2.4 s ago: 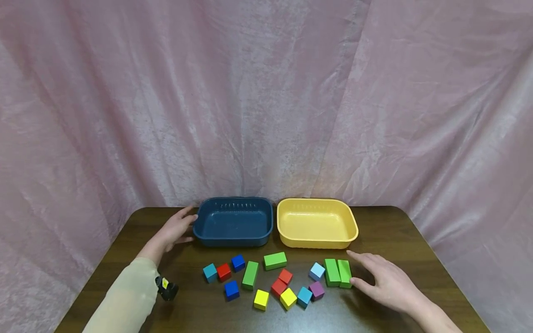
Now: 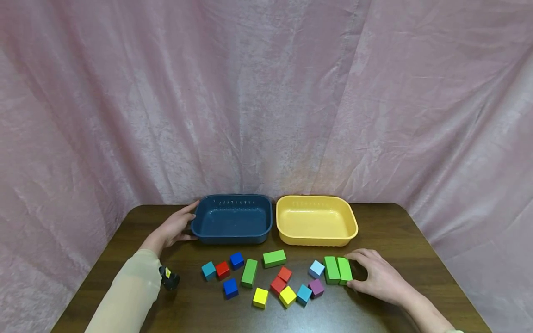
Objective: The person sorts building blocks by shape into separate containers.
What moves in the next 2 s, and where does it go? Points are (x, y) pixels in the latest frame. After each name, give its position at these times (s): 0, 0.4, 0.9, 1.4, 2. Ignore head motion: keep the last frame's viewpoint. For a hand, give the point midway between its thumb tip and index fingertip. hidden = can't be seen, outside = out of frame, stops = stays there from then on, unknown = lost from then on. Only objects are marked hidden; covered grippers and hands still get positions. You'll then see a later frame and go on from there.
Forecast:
green rectangular block: (345, 270) (349, 269) (340, 257) (324, 243) (292, 223)
right hand: (342, 269) (346, 269) (339, 260) (323, 244) (291, 223)

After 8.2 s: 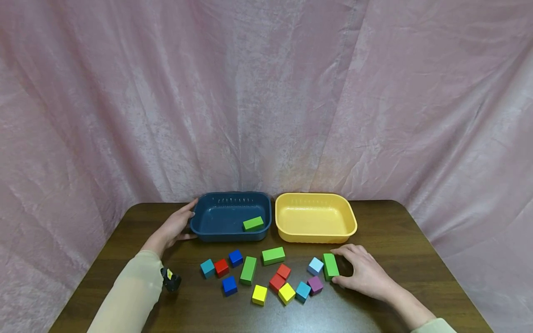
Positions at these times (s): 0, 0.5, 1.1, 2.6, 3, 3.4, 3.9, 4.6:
green rectangular block: (331, 266) (331, 266) (331, 266) (325, 248) (311, 239) (305, 233) (294, 225) (277, 214)
right hand: (328, 264) (328, 265) (329, 265) (324, 248) (311, 239) (304, 233) (294, 225) (277, 213)

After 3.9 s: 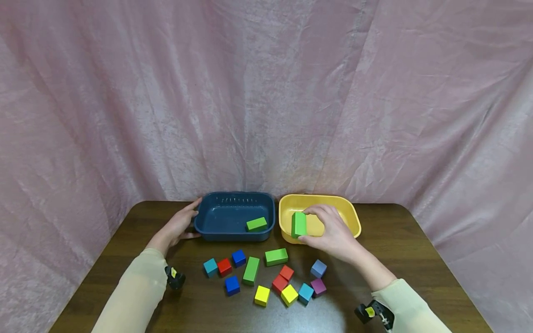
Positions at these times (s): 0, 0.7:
green rectangular block: (299, 225) (282, 214)
right hand: (298, 226) (281, 213)

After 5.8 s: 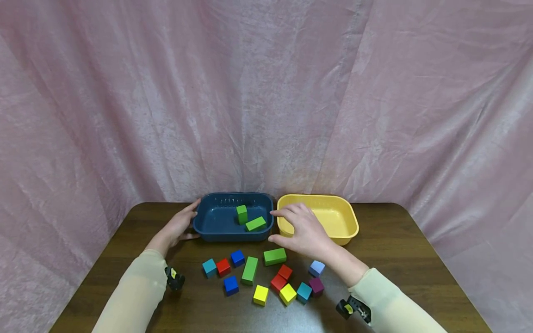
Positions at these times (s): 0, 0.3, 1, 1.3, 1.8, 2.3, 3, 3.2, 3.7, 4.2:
right hand: (267, 226) (266, 233) (260, 248) (257, 255) (251, 267) stops

